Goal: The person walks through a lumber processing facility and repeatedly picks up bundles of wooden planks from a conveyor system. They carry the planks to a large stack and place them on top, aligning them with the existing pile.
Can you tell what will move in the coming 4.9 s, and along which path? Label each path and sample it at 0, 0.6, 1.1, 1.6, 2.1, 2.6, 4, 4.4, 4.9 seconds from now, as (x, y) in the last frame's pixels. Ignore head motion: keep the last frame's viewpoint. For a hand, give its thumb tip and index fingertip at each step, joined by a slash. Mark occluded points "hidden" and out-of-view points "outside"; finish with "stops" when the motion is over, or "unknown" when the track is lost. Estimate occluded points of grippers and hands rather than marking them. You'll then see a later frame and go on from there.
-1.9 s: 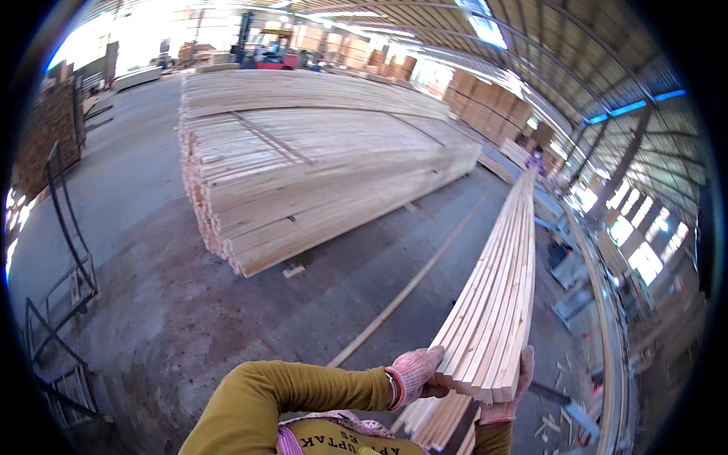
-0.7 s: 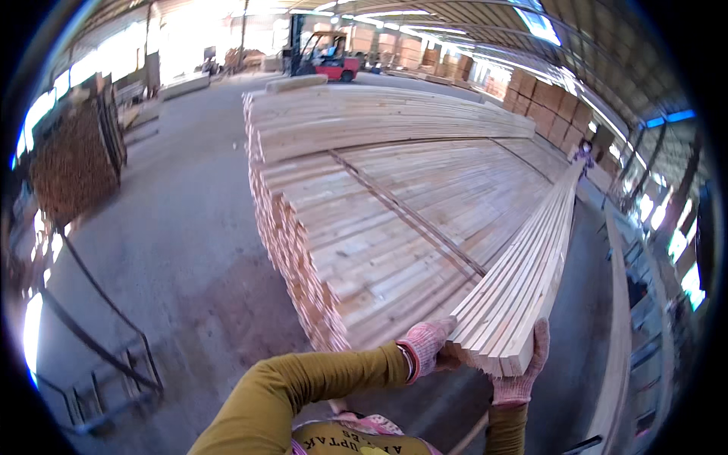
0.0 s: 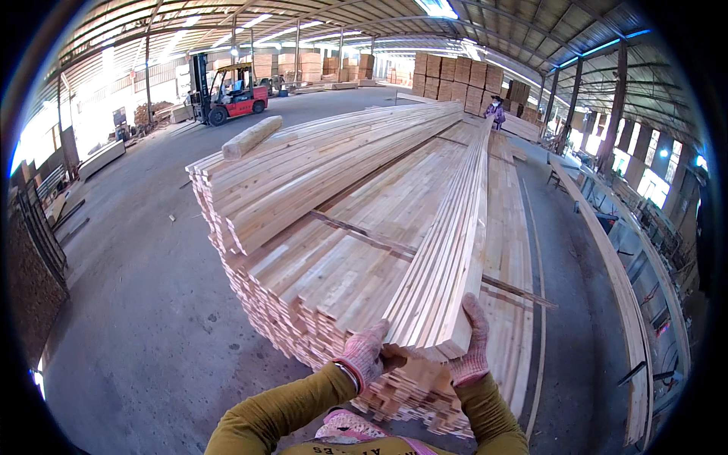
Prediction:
bundle of long wooden planks: (453, 245) (365, 168) (323, 159) (311, 158) (300, 156) (307, 153) (313, 153) stops
thick rounded wooden block: (253, 136) (253, 136) (253, 136) (253, 136) (253, 136) (253, 136) (249, 148) (283, 139) (384, 162)
left hand: (385, 320)/(391, 338) (297, 204)/(305, 222) (266, 184)/(270, 196) (240, 198)/(252, 202) (229, 205)/(240, 211) (245, 196)/(239, 171) (238, 196)/(238, 183) (241, 188)/(239, 176) (236, 192)/(231, 167)
right hand: (471, 298)/(449, 290) (360, 170)/(348, 172) (303, 144)/(301, 152) (270, 151)/(274, 163) (248, 160)/(261, 178) (246, 174)/(261, 179) (240, 134)/(257, 121) (290, 116)/(285, 119) (383, 156)/(406, 154)

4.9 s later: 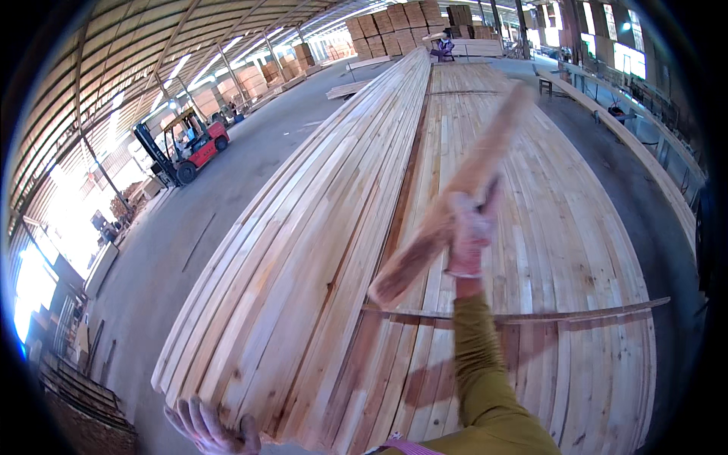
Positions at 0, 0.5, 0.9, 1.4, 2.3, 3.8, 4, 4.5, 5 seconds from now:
thick rounded wooden block: (455, 202) (403, 227) (355, 244) (426, 307) (281, 230) hidden hidden hidden hidden
left hand: (245, 418)/(205, 404) (234, 409)/(198, 402) (230, 411)/(195, 404) (236, 418)/(200, 405) (255, 400)/(220, 388) unknown
right hand: (459, 197)/(491, 175) (406, 223)/(421, 201) (349, 238)/(374, 219) (430, 289)/(450, 276) (242, 215)/(261, 184) unknown

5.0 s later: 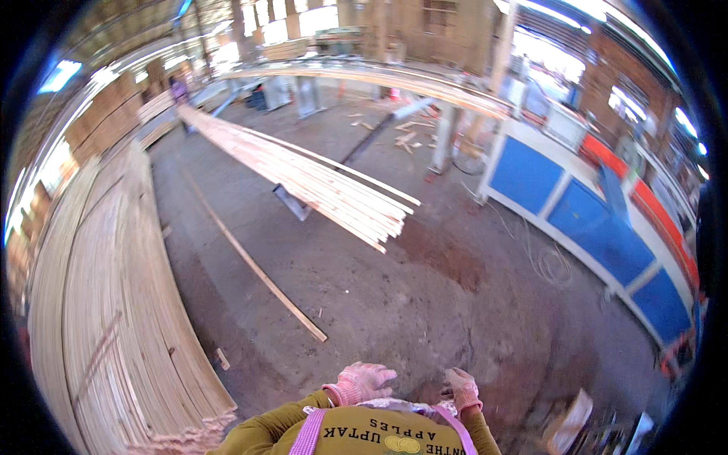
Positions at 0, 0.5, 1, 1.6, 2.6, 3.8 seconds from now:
bundle of long wooden planks: (301, 176) (301, 176) (301, 176) (301, 176) (301, 176) (320, 193)
left hand: (389, 392)/(391, 376) (404, 293)/(401, 285) (390, 273)/(379, 274) (410, 257)/(394, 262) (419, 254)/(403, 265) (380, 238)/(380, 239)
right hand: (450, 372)/(445, 374) (442, 261)/(440, 262) (425, 207)/(424, 212) (409, 207)/(409, 216) (398, 199)/(398, 209) (392, 192)/(385, 212)

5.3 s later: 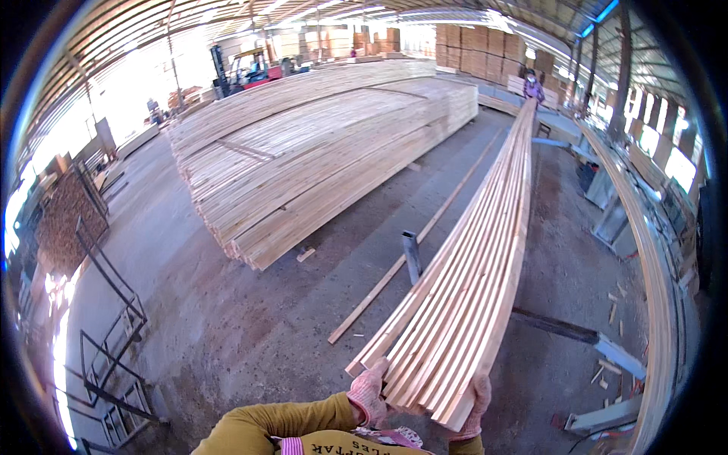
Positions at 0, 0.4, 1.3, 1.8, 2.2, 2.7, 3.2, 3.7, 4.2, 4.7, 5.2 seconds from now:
bundle of long wooden planks: (478, 279) (419, 220) (269, 155) (247, 144) (234, 144) (228, 135) (218, 131) (223, 134) (233, 137) (223, 150) (223, 150)
left hand: (386, 361)/(397, 370) (318, 281)/(334, 297) (214, 192)/(222, 200) (208, 181)/(211, 179) (200, 171)/(204, 175) (195, 171)/(200, 173) (183, 167)/(186, 166) (184, 165)/(188, 164) (184, 163)/(187, 165) (183, 151)/(185, 153) (186, 154)/(187, 154)
right hand: (484, 377)/(463, 362) (387, 295)/(422, 273) (220, 170)/(229, 175) (208, 159)/(216, 160) (203, 155)/(206, 158) (195, 154)/(200, 156) (185, 148)/(196, 154) (193, 150)/(203, 155) (215, 162)/(220, 160) (200, 139)/(206, 136) (192, 116)/(199, 113)

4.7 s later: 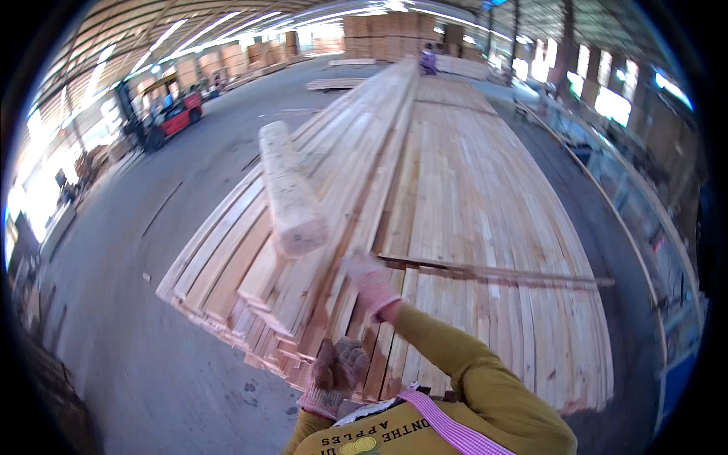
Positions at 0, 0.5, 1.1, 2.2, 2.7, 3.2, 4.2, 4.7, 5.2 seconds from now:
thick rounded wooden block: (290, 188) (299, 179) (478, 227) (404, 232) (355, 153) (316, 163) hidden hidden hidden
left hand: (324, 342)/(345, 344) (333, 340)/(345, 342) (316, 348)/(332, 348) (330, 347)/(320, 345) (317, 345)/(328, 342) (326, 339)/(334, 339) (599, 389)/(597, 397) (631, 406)/(630, 411) unknown
right hand: (345, 264)/(354, 246) (267, 178)/(285, 160) (488, 223)/(488, 216) (402, 235)/(414, 229) (339, 138)/(347, 124) (306, 144)/(322, 139) unknown

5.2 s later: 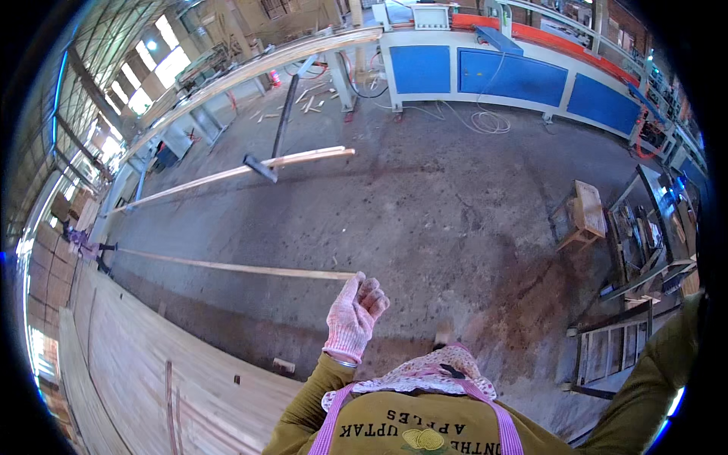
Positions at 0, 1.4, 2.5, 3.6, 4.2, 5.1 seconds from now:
small bunch of thin wooden planks: (233, 173) (259, 111) (324, 44) (334, 40) stops
left hand: (354, 278)/(364, 281) (345, 150)/(356, 159) (373, 46)/(375, 49) (375, 45)/(379, 52) (360, 49)/(364, 54) (363, 54)/(366, 59)

